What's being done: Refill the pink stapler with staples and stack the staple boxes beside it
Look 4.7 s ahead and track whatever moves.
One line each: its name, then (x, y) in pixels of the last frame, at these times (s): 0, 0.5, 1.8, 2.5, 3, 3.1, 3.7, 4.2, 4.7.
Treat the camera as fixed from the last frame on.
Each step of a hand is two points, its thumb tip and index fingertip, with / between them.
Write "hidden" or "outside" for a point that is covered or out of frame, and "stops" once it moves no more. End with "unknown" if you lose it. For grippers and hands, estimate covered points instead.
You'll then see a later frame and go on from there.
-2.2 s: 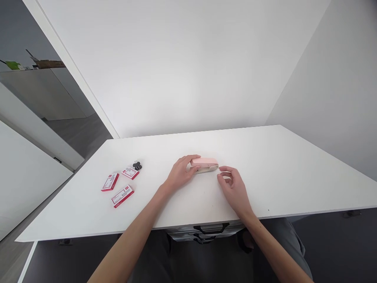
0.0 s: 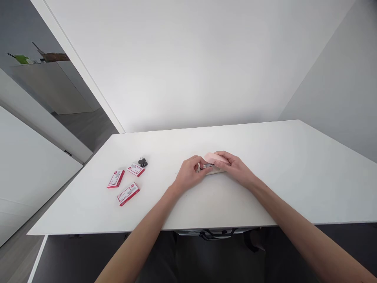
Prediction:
left hand: (211, 169)/(205, 170) (213, 171)/(206, 172) (213, 173)/(210, 168) (204, 172)/(206, 167) (192, 160)/(198, 160) (190, 159)/(197, 159) (198, 169)/(200, 169) (208, 171)/(205, 172) (213, 174)/(211, 174)
right hand: (215, 161)/(211, 159) (217, 158)/(211, 156) (218, 159)/(211, 155) (226, 150)/(217, 155) (233, 144)/(224, 153) (233, 144)/(224, 154) (215, 164)/(210, 159) stops

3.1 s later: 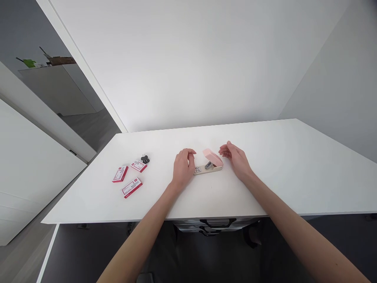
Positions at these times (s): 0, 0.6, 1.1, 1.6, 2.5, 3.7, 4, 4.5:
red and white staple box: (132, 186) (132, 186) (132, 186) (132, 186) (132, 186) (195, 194) (201, 197) (199, 197)
left hand: (189, 155)/(195, 156) (196, 165)/(197, 165) (205, 167)/(202, 167) (210, 170)/(209, 169) (185, 175)/(184, 169) (203, 201)/(198, 189) (208, 205)/(204, 193) (209, 207)/(204, 192)
right hand: (229, 141)/(221, 150) (211, 159)/(208, 155) (211, 158)/(206, 155) (211, 159)/(207, 155) (227, 142)/(216, 147) (223, 192)/(220, 193) (225, 203)/(219, 198) (215, 205)/(211, 199)

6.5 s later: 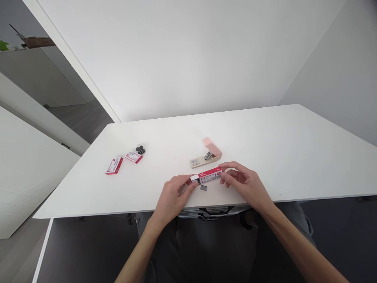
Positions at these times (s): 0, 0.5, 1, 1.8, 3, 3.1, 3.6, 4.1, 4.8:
red and white staple box: (207, 175) (207, 182) (197, 173) (137, 166) stops
small strip of metal staples: (203, 188) (203, 188) (203, 188) (203, 188) (198, 176) (199, 175) (202, 152) (208, 151) (210, 153)
left hand: (196, 182)/(196, 186) (204, 192)/(202, 189) (193, 179)/(191, 182) (153, 179)/(152, 175) (198, 180)/(197, 173) (199, 179)/(197, 173) (200, 155)/(198, 150) (205, 154)/(205, 153) (206, 154)/(207, 154)
right hand: (221, 173)/(218, 169) (217, 179)/(214, 175) (220, 173)/(217, 159) (221, 172)/(218, 165) (222, 172)/(217, 170) stops

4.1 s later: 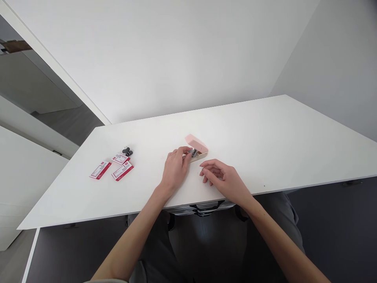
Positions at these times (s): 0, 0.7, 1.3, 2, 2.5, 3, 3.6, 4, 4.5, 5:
left hand: (190, 154)/(191, 152) (191, 154)/(192, 153) (192, 154)/(193, 154) (194, 156)/(193, 157) (192, 158)/(188, 157) (180, 161)/(199, 141) (174, 162)/(189, 152) (165, 164)/(171, 149) (124, 178)/(115, 166) (127, 178)/(121, 171)
right hand: (204, 170)/(201, 169) (204, 171)/(201, 170) (204, 171)/(200, 171) (203, 171)/(200, 172) (203, 171)/(200, 172) (202, 171)/(200, 172) (202, 172)/(200, 173) (202, 172)/(201, 171) (201, 159)/(204, 141) (197, 152)/(198, 146)

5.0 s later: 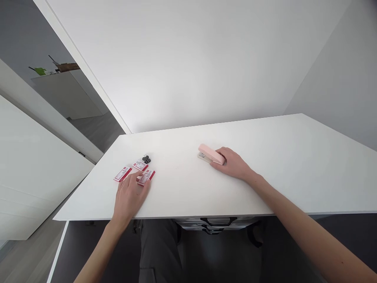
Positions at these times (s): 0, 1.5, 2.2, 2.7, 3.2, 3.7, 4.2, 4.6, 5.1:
red and white staple box: (146, 177) (195, 163) (195, 162) (200, 164) stops
red and white staple box: (140, 166) (140, 166) (140, 166) (140, 166) (140, 166) (140, 166) (141, 166) (146, 171) (177, 164)
red and white staple box: (123, 174) (123, 174) (123, 174) (123, 174) (123, 171) (126, 176) (133, 175) (138, 175) (171, 170)
left hand: (148, 181)/(143, 174) (199, 172)/(198, 152) (196, 162)/(192, 148) (163, 162)/(154, 152) (136, 174)/(131, 165) (137, 182)/(134, 170) (146, 171)/(136, 160) (150, 176)/(142, 164) (179, 171)/(177, 159)
right hand: (213, 164)/(214, 158) (208, 172)/(213, 139) (210, 162)/(212, 141) (217, 154)/(214, 143) stops

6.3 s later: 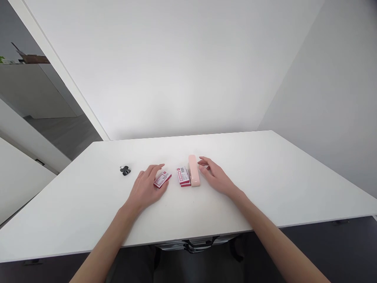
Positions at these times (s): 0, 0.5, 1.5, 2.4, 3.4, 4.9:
red and white staple box: (163, 178) (165, 176) (185, 173) stops
black binder clips: (125, 170) (125, 170) (125, 170) hidden (175, 164) (185, 163)
left hand: (167, 181)/(165, 167) (170, 182)/(161, 166) (184, 186)/(176, 162) (149, 167)/(140, 157) (173, 176)/(176, 157) (174, 177)/(178, 158)

